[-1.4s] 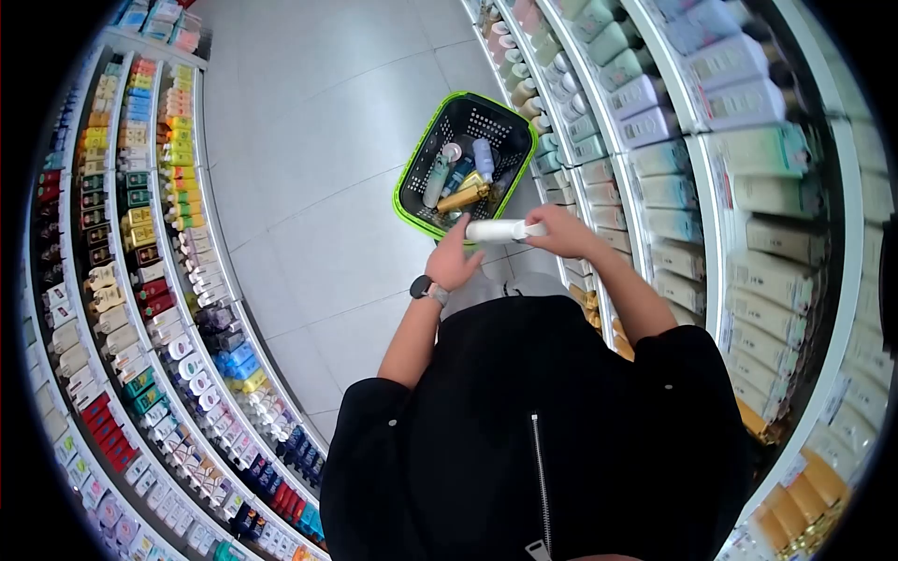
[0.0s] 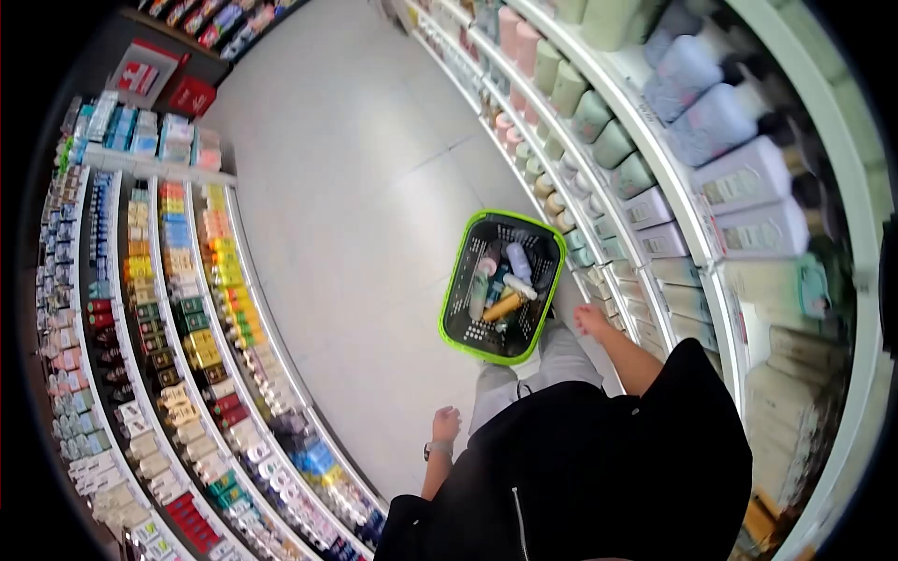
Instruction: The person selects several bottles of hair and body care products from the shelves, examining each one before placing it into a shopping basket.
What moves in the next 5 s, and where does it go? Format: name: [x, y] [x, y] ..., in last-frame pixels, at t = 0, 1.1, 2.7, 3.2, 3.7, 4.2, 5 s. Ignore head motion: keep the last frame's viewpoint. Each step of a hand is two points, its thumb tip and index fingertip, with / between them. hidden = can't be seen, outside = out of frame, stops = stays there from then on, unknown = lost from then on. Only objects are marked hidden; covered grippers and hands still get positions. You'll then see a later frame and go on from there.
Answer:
left hand: [456, 410]/[453, 408] [512, 444]/[509, 434] outside/[603, 560] outside outside [627, 557]/[623, 554] outside
right hand: [574, 312]/[573, 313] [521, 516]/[521, 512] outside outside outside outside outside

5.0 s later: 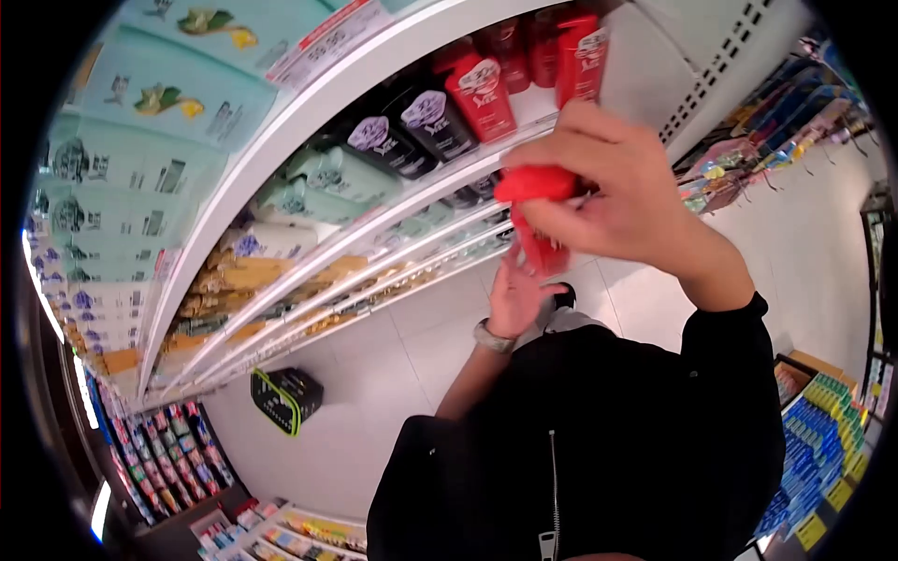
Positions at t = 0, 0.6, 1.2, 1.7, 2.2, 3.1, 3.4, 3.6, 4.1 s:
red pump bottle: [540, 224] [395, 379] [330, 434] [296, 441] [274, 448] [251, 449] [266, 423] [271, 409] [280, 407]
left hand: [503, 257]/[528, 237] [362, 418]/[409, 382] [343, 461]/[343, 450] [298, 458]/[303, 452] [273, 460]/[279, 456] [256, 460]/[257, 456] [289, 464]/[294, 463] [314, 479]/[318, 478] [301, 488]/[307, 488]
right hand: [538, 192]/[526, 158] [369, 392]/[357, 360] [315, 459]/[310, 446] [280, 455]/[282, 447] [257, 455]/[261, 450] [234, 443]/[236, 440] [263, 426]/[264, 421] [272, 417]/[274, 413] [281, 409]/[285, 409]

